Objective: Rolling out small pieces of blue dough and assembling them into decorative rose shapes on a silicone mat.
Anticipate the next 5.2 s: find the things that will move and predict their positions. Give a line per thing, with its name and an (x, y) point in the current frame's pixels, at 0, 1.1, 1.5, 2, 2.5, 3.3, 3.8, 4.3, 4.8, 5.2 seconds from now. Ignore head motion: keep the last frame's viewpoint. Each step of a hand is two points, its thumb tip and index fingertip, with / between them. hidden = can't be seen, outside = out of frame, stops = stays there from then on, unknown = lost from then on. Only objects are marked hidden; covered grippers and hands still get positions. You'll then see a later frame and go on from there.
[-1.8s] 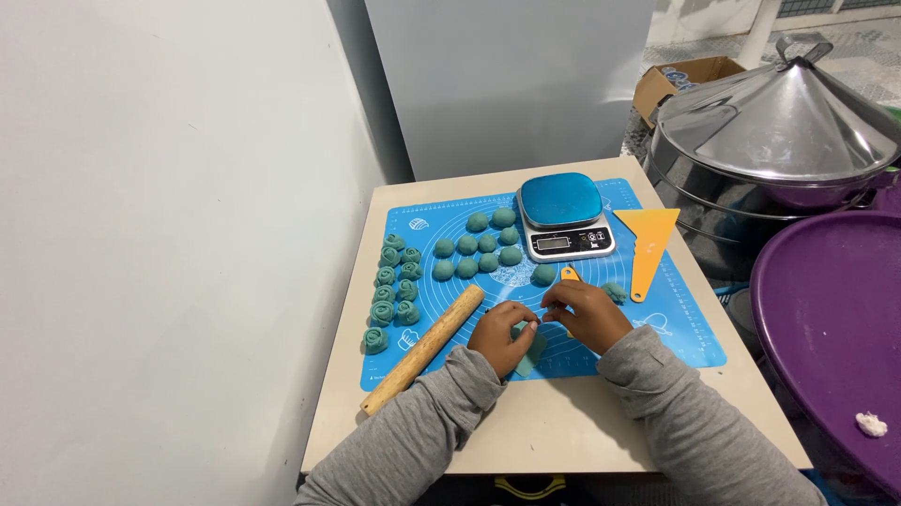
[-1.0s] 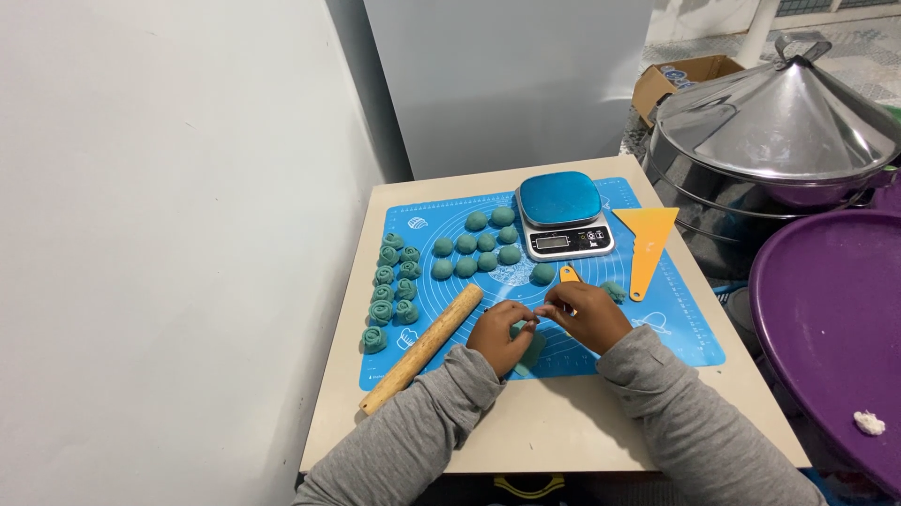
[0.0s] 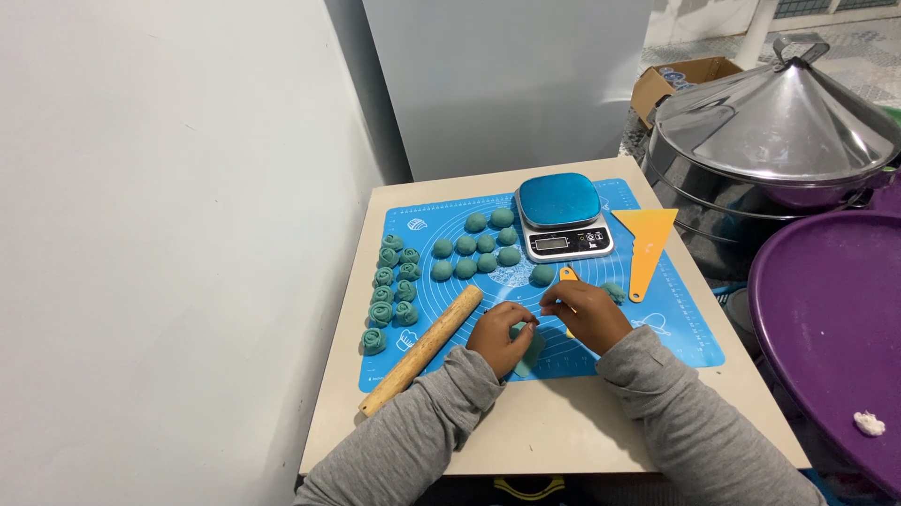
small yellow plastic scraper: (569, 278) (569, 278) (569, 278) (569, 278) (569, 278) (562, 301) (565, 287) (584, 272) (537, 299) (531, 310)
left hand: (529, 323)/(536, 323) (497, 302)/(500, 295) (466, 296)/(462, 285) (490, 308)/(489, 300) (515, 337)/(516, 337) (521, 343)/(516, 340) stops
right hand: (551, 304)/(541, 302) (547, 305)/(539, 302) (518, 339)/(510, 333) (520, 345)/(514, 345) (552, 311)/(540, 294) (572, 315)/(585, 295) (587, 315)/(592, 318) (605, 291)/(607, 269) (546, 322)/(543, 301) (541, 330)/(539, 314)

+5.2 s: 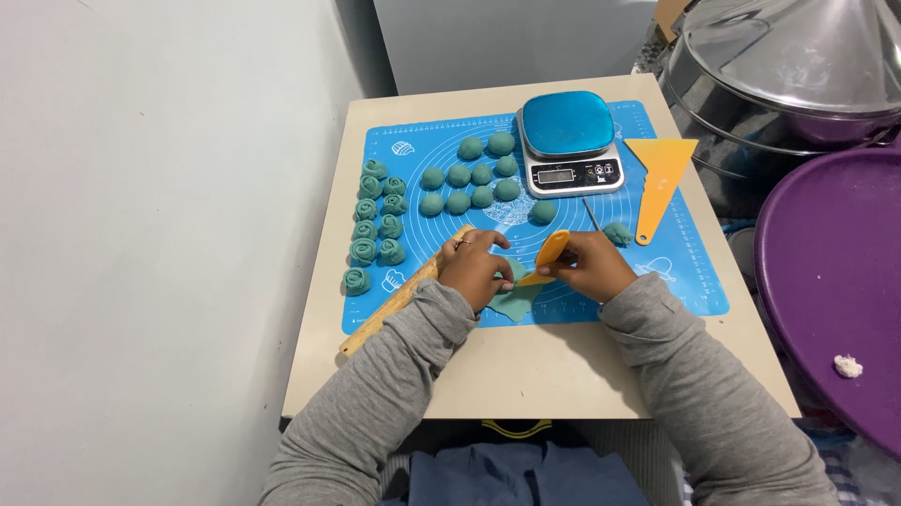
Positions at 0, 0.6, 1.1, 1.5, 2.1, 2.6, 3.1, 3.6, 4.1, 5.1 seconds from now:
small yellow plastic scraper: (546, 260) (540, 259) (549, 258) (569, 247) (527, 240) (524, 246) (514, 244) (509, 241) (511, 236) (494, 268)
left hand: (514, 284)/(510, 283) (513, 284)/(509, 283) (510, 285)/(508, 284) (503, 272)/(501, 269) (496, 273)/(488, 235) (508, 290)/(502, 238) (497, 282)/(500, 238) (492, 280)/(488, 229) (492, 280)/(482, 223) (464, 237)/(469, 225)
right hand: (541, 270)/(539, 253) (540, 269)/(534, 258) (552, 263)/(544, 255) (573, 255)/(565, 240) (525, 245)/(519, 224) (522, 252)/(513, 232) (510, 251)/(505, 236) (505, 248)/(500, 233) (506, 236)/(499, 231) (499, 276)/(503, 267)

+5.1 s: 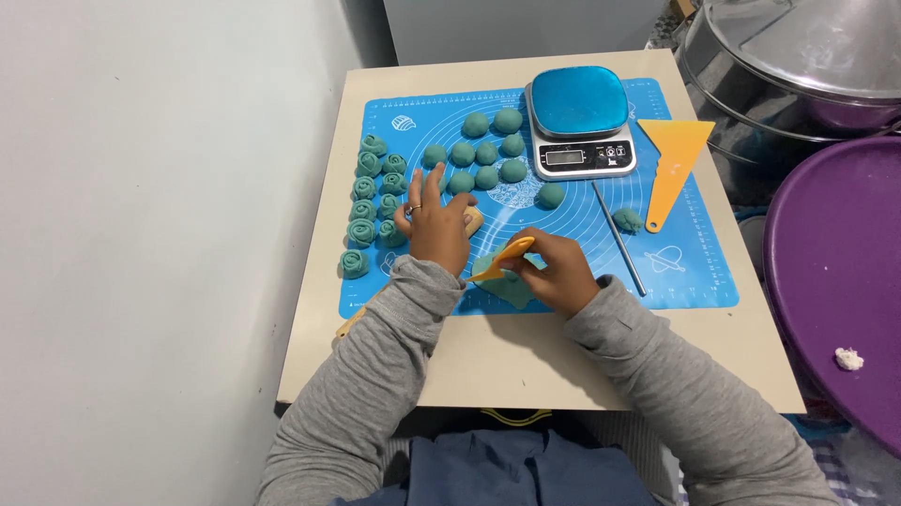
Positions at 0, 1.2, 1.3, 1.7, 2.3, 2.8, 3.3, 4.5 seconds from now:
small yellow plastic scraper: (504, 257) (481, 257) (479, 256) (476, 256) (571, 255) (552, 277) (545, 273) (582, 236)
left hand: (466, 218)/(472, 206) (449, 206)/(459, 195) (448, 208)/(459, 196) (433, 195)/(447, 187) (507, 253)/(509, 248) (514, 273)/(517, 270) (513, 273)/(506, 271) (493, 238)/(495, 238)
right hand: (503, 260)/(507, 252) (481, 259)/(483, 257) (479, 257)/(484, 256) (479, 256)/(482, 255) (573, 245)/(563, 248) (543, 276)/(548, 279) (529, 279)/(538, 279) (556, 244)/(561, 233)

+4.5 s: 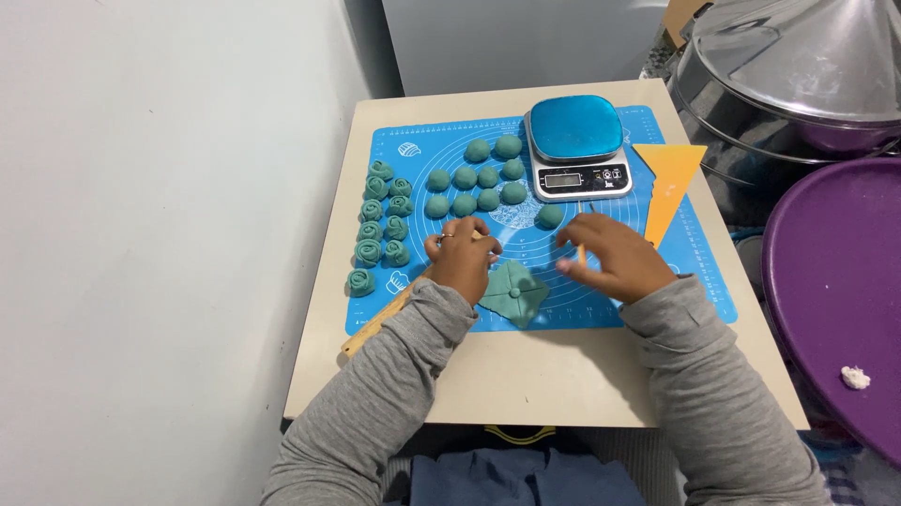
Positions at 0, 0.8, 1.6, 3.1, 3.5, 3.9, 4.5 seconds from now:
left hand: (495, 257)/(497, 257) (511, 291)/(511, 290) (509, 294)/(506, 291) (521, 308)/(512, 288) (512, 295)/(510, 281) (518, 284)/(514, 272) (516, 282)/(511, 283)
right hand: (555, 262)/(560, 251) (548, 291)/(537, 284) (534, 271)/(524, 270) (525, 274)/(519, 273) (522, 291)/(516, 276) stops

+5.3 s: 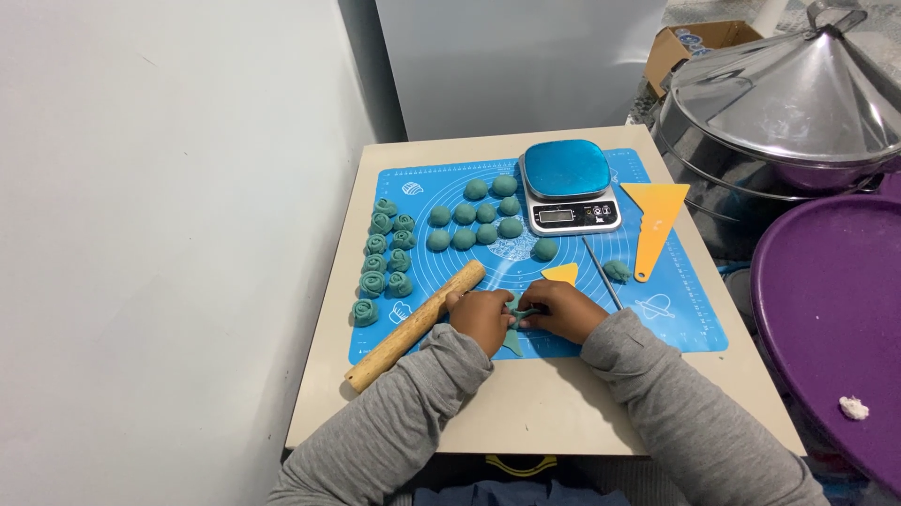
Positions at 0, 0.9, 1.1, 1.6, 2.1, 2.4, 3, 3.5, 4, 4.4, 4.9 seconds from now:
left hand: (509, 319)/(513, 299) (515, 325)/(523, 290) (515, 324)/(523, 291) (514, 328)/(519, 285) (513, 328)/(521, 284) (510, 320)/(519, 276) (508, 311)/(509, 309) (508, 317)/(510, 296) (498, 318)/(510, 297) (505, 309)/(502, 280) (516, 332)/(502, 296)

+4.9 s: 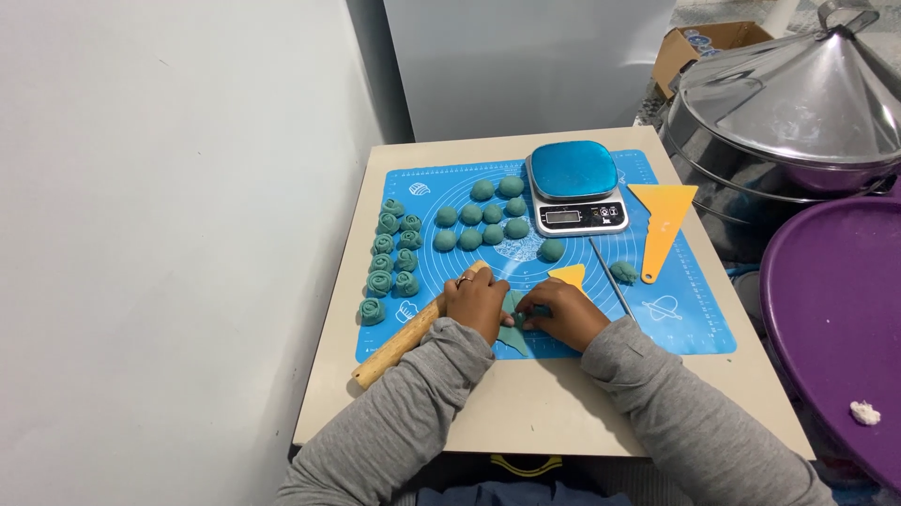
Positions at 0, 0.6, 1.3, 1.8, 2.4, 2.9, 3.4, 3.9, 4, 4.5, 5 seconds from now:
left hand: (521, 333)/(508, 297) (511, 318)/(508, 290) (508, 314)/(510, 290) (504, 316)/(507, 294) (509, 318)/(507, 294) (506, 314)/(507, 296) (503, 315)/(508, 297) (505, 319)/(508, 296) (509, 318)/(508, 303) (492, 310)/(499, 303) (485, 309)/(497, 303)
right hand: (526, 324)/(518, 309) (523, 325)/(515, 312) (522, 321)/(514, 313) (521, 317)/(515, 316) (519, 319)/(514, 315) (520, 326)/(513, 314) (520, 324)/(513, 313) (521, 328)/(514, 312) (529, 313)/(517, 303) (545, 315)/(527, 294) (538, 315)/(523, 301)

